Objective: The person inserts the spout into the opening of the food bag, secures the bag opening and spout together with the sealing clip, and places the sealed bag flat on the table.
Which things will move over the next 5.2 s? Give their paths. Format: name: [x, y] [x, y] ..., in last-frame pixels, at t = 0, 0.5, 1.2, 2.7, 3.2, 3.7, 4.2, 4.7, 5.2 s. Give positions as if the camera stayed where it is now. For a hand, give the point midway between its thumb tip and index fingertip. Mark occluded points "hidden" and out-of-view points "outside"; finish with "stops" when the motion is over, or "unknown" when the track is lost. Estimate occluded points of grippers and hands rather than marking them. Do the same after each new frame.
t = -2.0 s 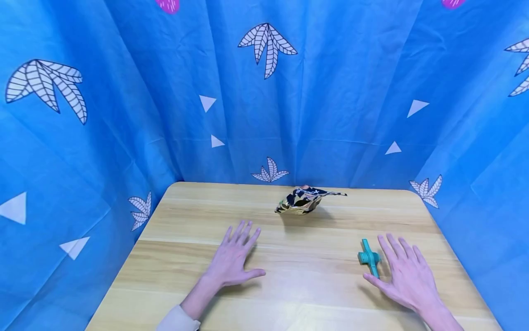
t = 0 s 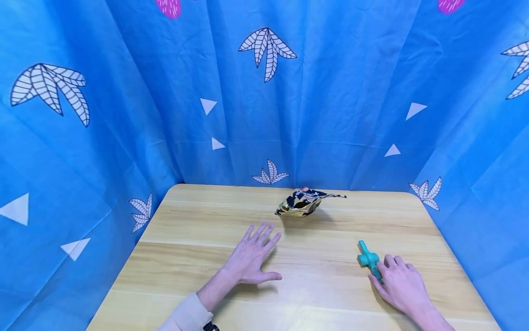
teal round capped spout: [367, 260] [363, 260] [350, 255] [312, 251] [306, 251] [306, 252] [304, 257] stops
teal hinged sealing clip: [370, 260] [366, 259] [353, 254] [315, 251] [310, 253] [309, 255] [306, 258] stops
right hand: [374, 278] [373, 275] [360, 269] [320, 260] [314, 261] stops

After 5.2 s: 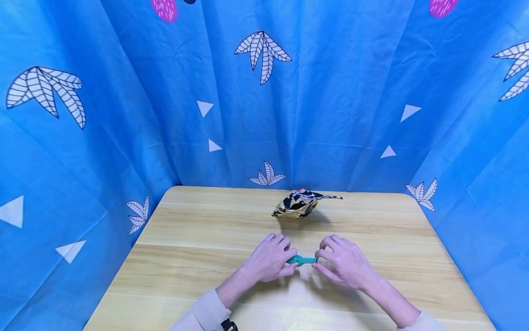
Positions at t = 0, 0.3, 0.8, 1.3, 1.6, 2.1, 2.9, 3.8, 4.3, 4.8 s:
teal hinged sealing clip: [300, 261] [300, 263] [301, 264] [302, 268] [303, 267] [302, 268] [302, 268] [299, 270] stops
right hand: [312, 263] [312, 265] [314, 269] [316, 273] [316, 272] [315, 271] [315, 274] [311, 274] stops

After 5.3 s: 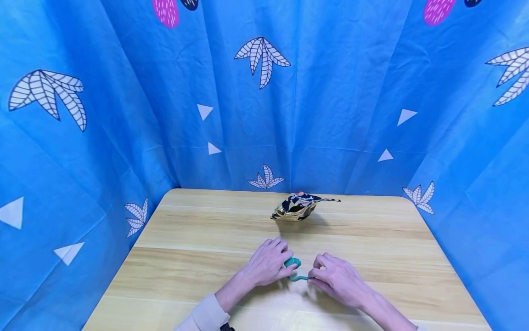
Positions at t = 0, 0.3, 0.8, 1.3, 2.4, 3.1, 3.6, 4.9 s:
right hand: [306, 283] [305, 283] [307, 284] [309, 283] [310, 282] [311, 283] [312, 268] [315, 219]

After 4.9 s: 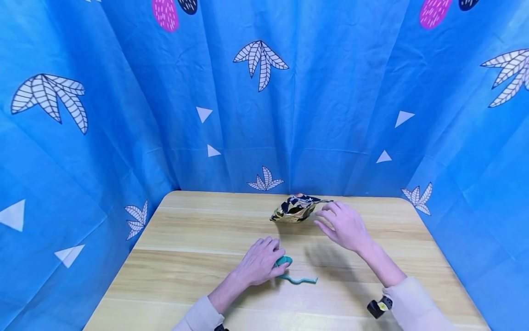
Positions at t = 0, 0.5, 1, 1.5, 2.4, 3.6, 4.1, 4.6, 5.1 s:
teal round capped spout: [285, 261] [283, 260] [283, 260] [283, 260] [284, 257] [285, 251] [289, 245] [292, 241] [292, 234]
black and gold patterned food bag: [297, 209] [297, 209] [297, 208] [297, 208] [300, 213] [303, 218] stops
left hand: [280, 265] [279, 264] [279, 264] [279, 263] [280, 261] [281, 254] [284, 248] [287, 243] [287, 236]
right hand: [313, 220] [313, 207] [309, 205] [311, 206] [315, 211] [316, 221] stops

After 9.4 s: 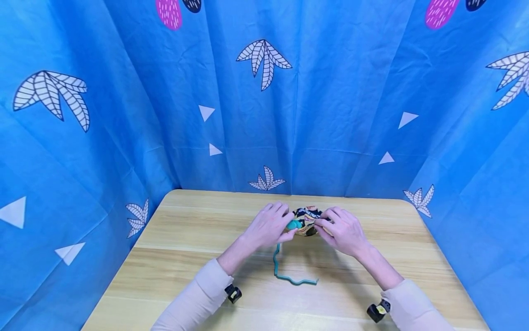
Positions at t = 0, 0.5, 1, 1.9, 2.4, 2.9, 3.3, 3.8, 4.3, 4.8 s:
left hand: [289, 227] [288, 227] [283, 231] [279, 249] [278, 260] [280, 267] [279, 271] [278, 272] stops

